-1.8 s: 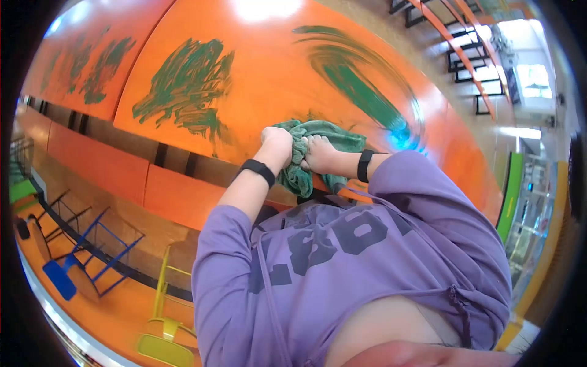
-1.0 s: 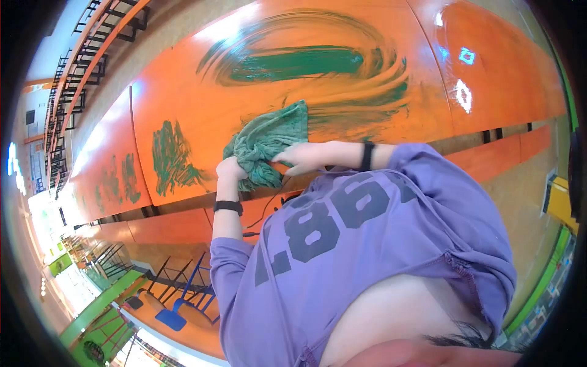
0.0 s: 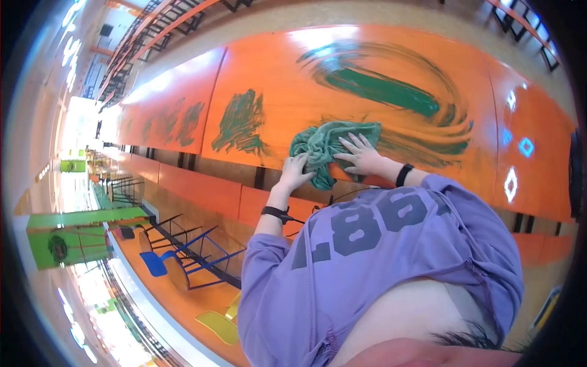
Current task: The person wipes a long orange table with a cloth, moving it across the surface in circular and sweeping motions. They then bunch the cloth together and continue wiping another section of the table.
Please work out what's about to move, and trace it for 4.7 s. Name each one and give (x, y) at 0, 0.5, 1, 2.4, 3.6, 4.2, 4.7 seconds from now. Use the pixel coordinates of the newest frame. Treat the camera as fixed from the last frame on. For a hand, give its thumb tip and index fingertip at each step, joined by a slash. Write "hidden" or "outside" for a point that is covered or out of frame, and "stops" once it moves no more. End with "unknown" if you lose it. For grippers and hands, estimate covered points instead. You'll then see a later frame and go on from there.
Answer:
green cloth: (330, 147) (334, 154) (328, 128) (346, 147) (342, 141) (356, 147) (354, 145)
left hand: (313, 174)/(309, 152) (323, 182)/(321, 158) (318, 140)/(317, 119) (338, 174)/(336, 146) (336, 164)/(335, 136) (338, 179)/(349, 159) (336, 169)/(347, 152)
right hand: (348, 171)/(336, 156) (367, 185)/(352, 170) (348, 158)/(335, 141) (384, 172)/(370, 157) (374, 168)/(362, 153) (389, 177)/(375, 165) (383, 167)/(371, 159)

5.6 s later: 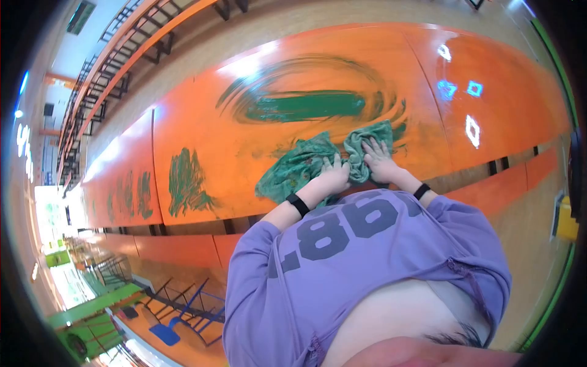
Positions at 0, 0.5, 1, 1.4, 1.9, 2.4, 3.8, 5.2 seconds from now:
green cloth: (326, 161) (327, 158) (327, 159) (323, 164) (325, 164) (322, 167) (310, 168) (328, 170)
left hand: (347, 185)/(343, 168) (347, 188)/(343, 165) (345, 191)/(344, 164) (346, 191)/(344, 165) (348, 191)/(344, 165) (348, 192)/(346, 165) (346, 191)/(347, 167) (344, 174)/(342, 152)
right hand: (371, 168)/(366, 158) (365, 169)/(361, 158) (364, 172)/(360, 157) (366, 172)/(361, 160) (369, 173)/(366, 149) (373, 177)/(378, 161) (349, 156)/(347, 153) (372, 154)/(378, 157)

